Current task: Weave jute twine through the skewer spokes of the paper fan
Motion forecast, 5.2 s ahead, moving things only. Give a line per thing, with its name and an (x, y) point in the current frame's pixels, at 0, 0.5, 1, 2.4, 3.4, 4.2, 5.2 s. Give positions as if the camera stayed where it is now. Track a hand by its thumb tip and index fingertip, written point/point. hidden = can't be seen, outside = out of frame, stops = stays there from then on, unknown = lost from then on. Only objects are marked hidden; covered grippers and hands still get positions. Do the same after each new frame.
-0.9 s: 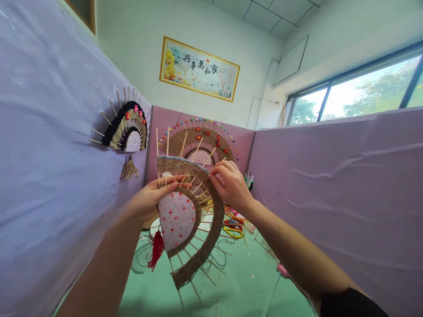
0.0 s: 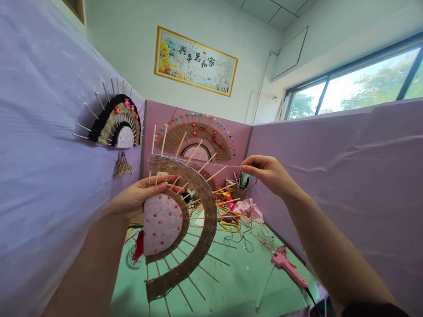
woven jute fan with skewer spokes and pink dotted center: (177, 220) (178, 217) (179, 217) (178, 214) (174, 208) hidden (174, 196)
thin gray-blue twine: (239, 168) (236, 173) (241, 175) (223, 193) (236, 191) (222, 197) (230, 194)
left hand: (168, 185)/(176, 178) (167, 184)/(174, 177) (166, 182)/(173, 174) (164, 178)/(170, 169) (159, 174)/(164, 165) unknown
right hand: (241, 167)/(241, 170) (237, 175)/(236, 178) (245, 182)/(241, 175) (227, 192)/(224, 192) (250, 185)/(239, 189) (242, 192)/(222, 198) (240, 191)/(230, 194)

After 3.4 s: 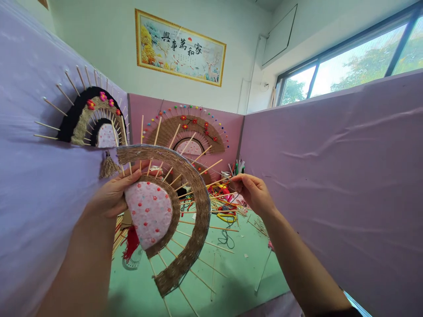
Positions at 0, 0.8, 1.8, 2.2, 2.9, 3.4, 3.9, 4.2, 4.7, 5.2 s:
woven jute fan with skewer spokes and pink dotted center: (165, 206) hidden (166, 194) (169, 193) (170, 192) (167, 192) (168, 190) (172, 189) stops
thin gray-blue twine: (228, 183) (215, 191) (223, 187) (218, 197) (212, 204) (222, 204) (233, 207) (235, 210) (228, 204) (217, 209)
right hand: (242, 176)/(232, 181) (234, 184)/(215, 191) (233, 183)/(223, 187) (237, 184)/(224, 192) (238, 191)/(213, 199) (233, 203)/(220, 203) (246, 210)/(236, 208) (252, 206)/(239, 207) (236, 208)/(232, 201) (218, 215)/(216, 204)

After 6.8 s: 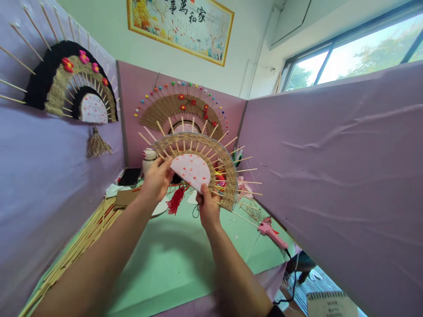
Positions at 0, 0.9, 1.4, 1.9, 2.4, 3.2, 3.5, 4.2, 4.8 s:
woven jute fan with skewer spokes and pink dotted center: (194, 163) (188, 166) (174, 155) (172, 156) (164, 152) (172, 154) (172, 154) (156, 143) (165, 148)
thin gray-blue twine: (197, 208) (208, 201) (214, 197) (219, 210) (222, 202) (204, 203) (205, 202) (210, 204) (199, 208)
left hand: (172, 157)/(169, 154) (199, 179)/(202, 183) (178, 171)/(188, 163) (173, 168)/(180, 159) (167, 166)/(171, 159) (177, 167)/(185, 161) (177, 167)/(186, 162) (165, 160)/(174, 154) (176, 165)/(183, 159)

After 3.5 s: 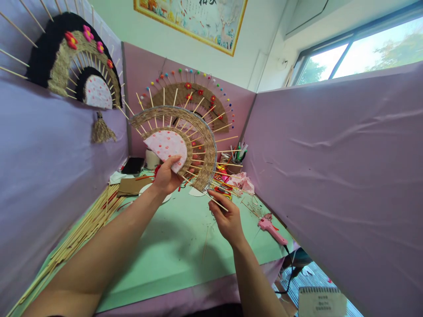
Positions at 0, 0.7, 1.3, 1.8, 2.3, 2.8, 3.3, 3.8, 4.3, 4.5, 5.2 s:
woven jute fan with skewer spokes and pink dotted center: (176, 144) (161, 131) (171, 136) (175, 142) (180, 147) (186, 150) (184, 150) (186, 151) (187, 150) (187, 150) (184, 148)
thin gray-blue twine: (208, 194) (213, 196) (202, 199) (207, 201) (206, 208) (209, 203) (210, 197) (209, 203) (207, 204) (207, 203) (219, 204)
left hand: (182, 157)/(191, 153) (170, 150)/(178, 144) (181, 155)/(188, 150) (180, 155)/(188, 149) (184, 158)/(192, 153) (189, 162)/(197, 157) (188, 161)/(197, 157) (189, 161)/(199, 158) (191, 162)/(200, 159) stops
right hand: (210, 203)/(206, 192) (217, 204)/(213, 199) (204, 210)/(199, 202) (207, 203)/(201, 206) (205, 210)/(206, 199) (218, 199)/(214, 198) (223, 229)/(209, 199) (214, 204)/(210, 206) (210, 203)/(208, 210) (209, 203)/(209, 211) (217, 200)/(218, 200)

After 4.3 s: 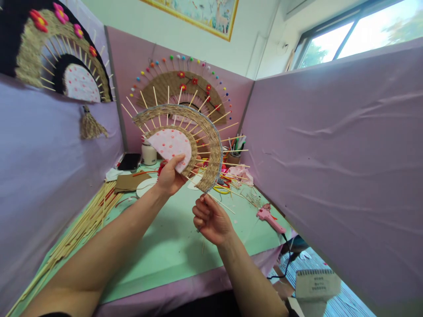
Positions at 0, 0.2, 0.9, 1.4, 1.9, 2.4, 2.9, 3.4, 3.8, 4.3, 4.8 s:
woven jute fan with skewer spokes and pink dotted center: (181, 144) (181, 143) (177, 141) (178, 141) (178, 139) (172, 136) (170, 134) (176, 138) (174, 133) (187, 146) (187, 150)
thin gray-blue twine: (203, 197) (203, 197) (216, 197) (210, 209) (211, 209) (213, 198) (210, 194) (222, 192) (224, 194) (221, 196) (218, 193)
left hand: (186, 156)/(195, 152) (185, 156)/(194, 152) (187, 156)/(195, 151) (195, 161)/(201, 158) (190, 157)/(199, 153) (184, 154)/(192, 151) (181, 152)/(189, 148) (184, 154)/(190, 151) (183, 153)/(186, 149) (186, 158)/(191, 153) (188, 158)/(193, 154)
right hand: (206, 197)/(204, 203) (205, 197)/(206, 204) (214, 193)/(215, 193) (211, 186)/(210, 192) (215, 188)/(211, 191) (213, 195)/(211, 192) (211, 198)/(203, 196) (227, 189)/(225, 195) (228, 192)/(231, 198) (222, 193)/(224, 199) (218, 198)/(220, 189)

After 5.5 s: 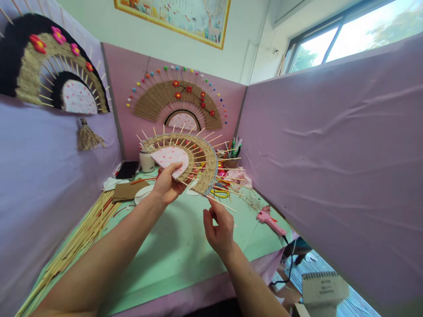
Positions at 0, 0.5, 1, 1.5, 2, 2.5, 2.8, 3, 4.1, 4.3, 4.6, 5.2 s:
woven jute fan with skewer spokes and pink dotted center: (182, 158) (193, 163) (185, 157) (174, 150) (189, 161) (195, 163) (196, 165) (190, 162) (185, 163) (189, 165) (193, 171) (177, 188)
thin gray-blue twine: (209, 197) (222, 200) (226, 197) (226, 196) (222, 198) (226, 197) (224, 198) (219, 200) (225, 201) (224, 200) (221, 198) (210, 209)
left hand: (184, 165)/(190, 160) (190, 170)/(194, 165) (182, 166)/(187, 162) (173, 162)/(179, 157) (183, 169)/(190, 166) (187, 175)/(197, 171) (184, 179)/(193, 173) (179, 177)/(187, 171) (171, 166)/(182, 165) (173, 166)/(185, 166) (179, 171)/(190, 173) (163, 190)/(176, 193)
right hand: (206, 213)/(206, 197) (226, 196)/(222, 199) (228, 194)/(226, 198) (229, 195)/(228, 197) (224, 196)/(221, 199) (228, 195)/(225, 198) (225, 195)/(224, 199) (220, 197)/(220, 202) (227, 199)/(226, 201) (226, 199)/(225, 201) (223, 195)/(221, 199) (211, 206)/(212, 209)

